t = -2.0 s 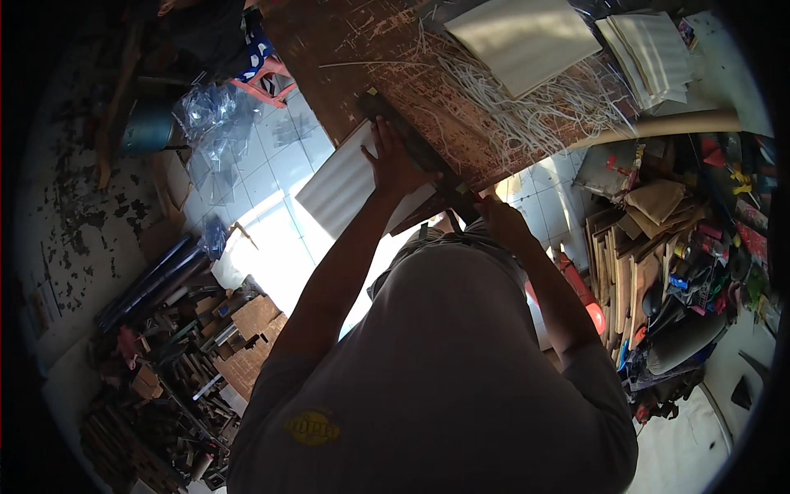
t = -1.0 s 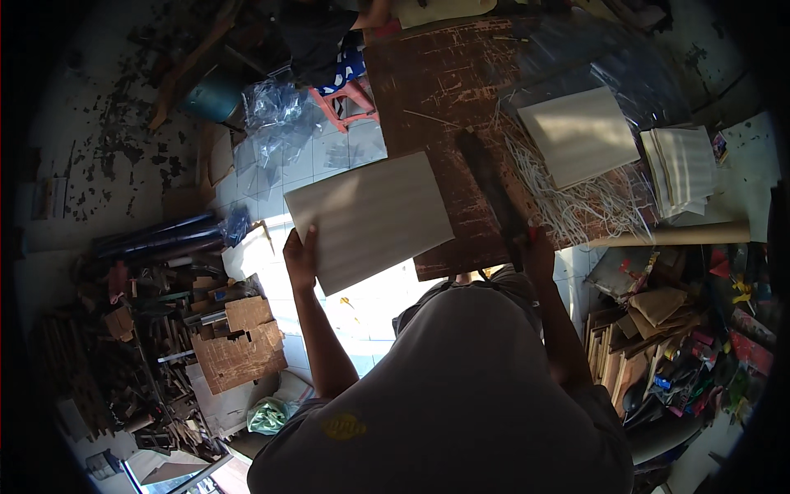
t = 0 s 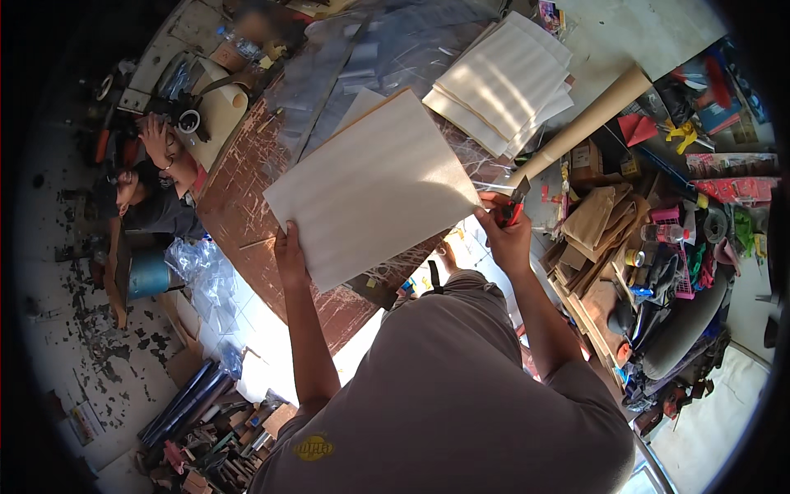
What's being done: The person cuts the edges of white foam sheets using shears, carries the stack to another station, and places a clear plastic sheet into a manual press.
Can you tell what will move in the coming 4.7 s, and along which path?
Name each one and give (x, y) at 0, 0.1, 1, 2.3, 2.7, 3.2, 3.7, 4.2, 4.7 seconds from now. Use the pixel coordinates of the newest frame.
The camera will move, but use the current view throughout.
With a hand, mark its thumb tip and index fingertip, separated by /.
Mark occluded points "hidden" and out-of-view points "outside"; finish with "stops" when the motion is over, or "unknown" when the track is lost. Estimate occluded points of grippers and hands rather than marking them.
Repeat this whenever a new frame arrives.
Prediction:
white foam sheet: (370, 188) (375, 186) (382, 186) (418, 263) (365, 287) (372, 288) (364, 281) (371, 262) (518, 66)
red utility knife: (515, 206) (518, 205) (526, 186) (493, 196) (471, 206) (466, 202) (471, 189) (459, 185) (585, 117)
left hand: (290, 223)/(298, 215) (294, 224)/(300, 217) (302, 237)/(308, 226) (433, 228)/(417, 214) (395, 220)/(375, 211) (403, 224)/(386, 218) (395, 217)/(376, 214) (400, 194)/(384, 188) (307, 129)/(271, 123)
right hand: (476, 213)/(478, 200) (479, 209)/(482, 193) (485, 198)/(487, 182) (450, 221)/(450, 207) (458, 225)/(471, 202) (452, 224)/(474, 201) (461, 210)/(481, 185) (433, 211)/(427, 190) (579, 87)/(584, 115)

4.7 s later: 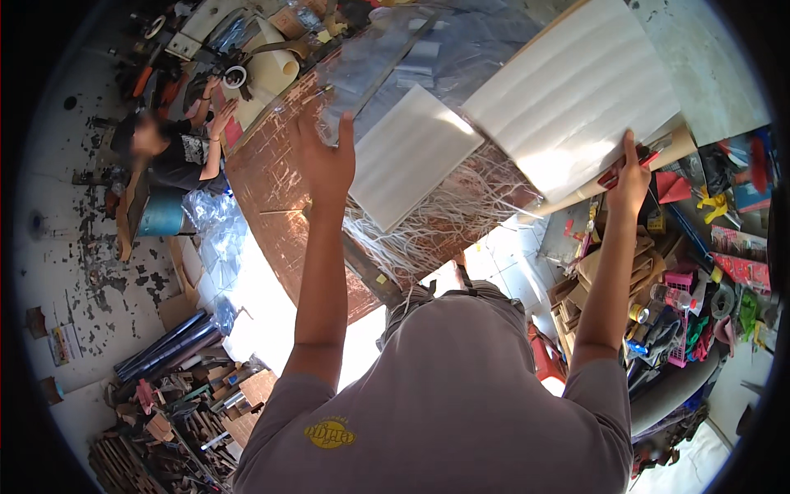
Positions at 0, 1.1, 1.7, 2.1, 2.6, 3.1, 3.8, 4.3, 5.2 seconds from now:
white foam sheet: (574, 99) (550, 105) stops
white foam sheet: (410, 154) (381, 154) (280, 281) (308, 297) (309, 298) (308, 302) (298, 303) stops
long dark metal ruler: (358, 261) (358, 261) (352, 250) (342, 253) (335, 259) (327, 269) (334, 271) stops
red utility knife: (627, 165) (407, 281) (392, 287) (381, 291) (373, 301) (366, 311) (375, 322) (371, 323) (384, 310)
left hand: (351, 116)/(316, 101) (344, 153)/(329, 151) (243, 307)/(251, 298) (270, 318)/(283, 316) (272, 316)/(288, 313) (278, 307)/(263, 308) (337, 281)/(310, 254) (344, 288)/(310, 254) (344, 290)/(309, 254)
right hand: (628, 134)/(627, 163) (396, 289)/(405, 271) (386, 293)/(399, 276) (384, 298)/(394, 284) (376, 311)/(384, 300) (367, 320)/(375, 293) (371, 322)/(377, 293) (367, 321)/(374, 294) (374, 311)/(388, 302)

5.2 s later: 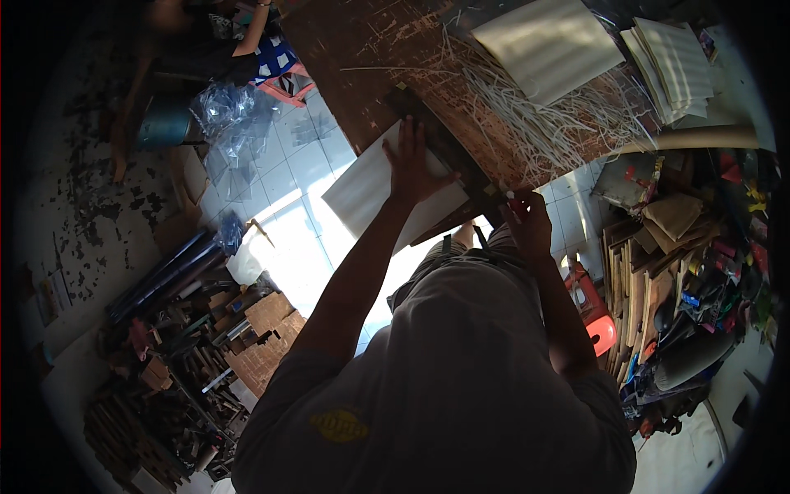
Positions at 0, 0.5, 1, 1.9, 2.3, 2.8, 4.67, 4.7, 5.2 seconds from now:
red utility knife: (516, 206) (445, 125) hidden hidden hidden hidden hidden hidden hidden
right hand: (504, 205)/(519, 197) (443, 121)/(451, 121) (435, 119)/(440, 116) (517, 213)/(514, 200) (447, 121)/(447, 115) (457, 142)/(459, 138) (515, 213)/(513, 203) (518, 216)/(516, 206) (515, 211)/(511, 197)

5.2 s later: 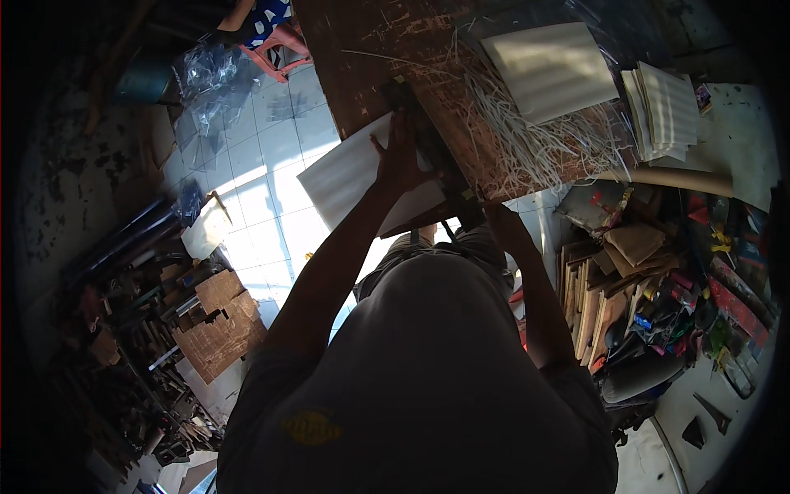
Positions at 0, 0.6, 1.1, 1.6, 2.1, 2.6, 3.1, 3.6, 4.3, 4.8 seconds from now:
red utility knife: hidden hidden hidden hidden (481, 205) (474, 204) (467, 209) (469, 210) (472, 208) (499, 199)
right hand: (487, 217)/(485, 204) (435, 129)/(437, 123) (431, 133)/(435, 132) (487, 224)/(484, 211) (479, 209)/(482, 209) (475, 207)/(478, 207) (471, 214)/(472, 214) (469, 211)/(472, 216) (456, 217)/(476, 209) (482, 200)/(497, 192)

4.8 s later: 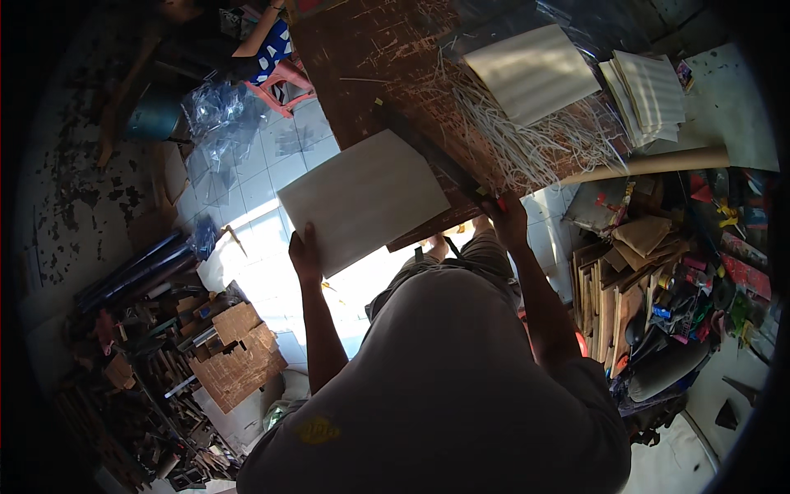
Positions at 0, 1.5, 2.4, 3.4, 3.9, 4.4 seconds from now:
white foam sheet: (363, 200) (650, 92) stops
white foam sheet: (532, 72) (533, 74) (384, 194) stops
long dark metal ruler: (434, 156) (478, 139) (484, 136) (435, 159) stops
red utility knife: (500, 203) (514, 193) (530, 194) (472, 219) stops
left hand: (307, 225)/(312, 228) (497, 88)/(465, 47) (321, 211)/(319, 207) (435, 168)/(408, 134) (438, 178)/(407, 134) (442, 183)/(408, 133)
right hand: (483, 205)/(497, 196) (512, 202)/(518, 191) (518, 195)/(527, 187) (471, 223)/(484, 200) stops

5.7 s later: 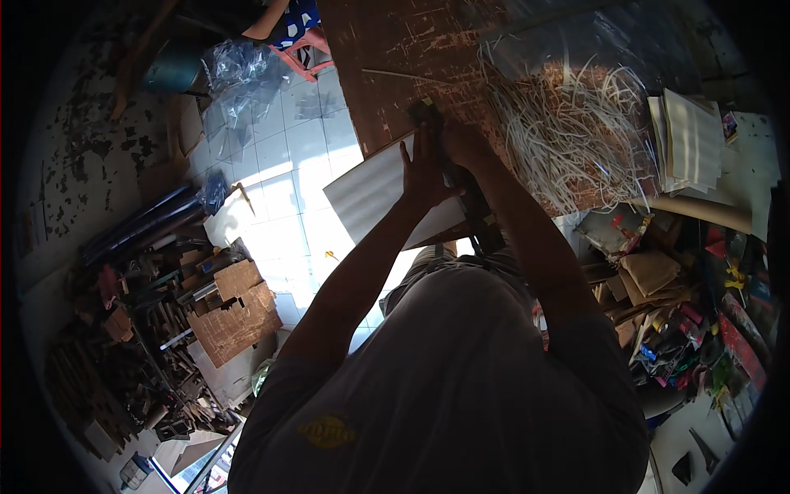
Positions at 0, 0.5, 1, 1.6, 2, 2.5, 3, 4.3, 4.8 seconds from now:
left hand: (463, 191)/(434, 131) (463, 194)/(430, 131) (461, 196)/(430, 132) (462, 193)/(430, 131) (461, 194)/(429, 131) (461, 195)/(427, 130) (459, 196)/(432, 132) (454, 197)/(425, 131) (445, 197)/(417, 145)
right hand: (445, 135)/(450, 130) (503, 245)/(507, 237) (448, 141)/(450, 128) (499, 230)/(498, 220) (510, 237)/(509, 228) (490, 206)/(495, 200) (444, 137)/(447, 134) (496, 217)/(504, 214) (490, 221)/(496, 216)

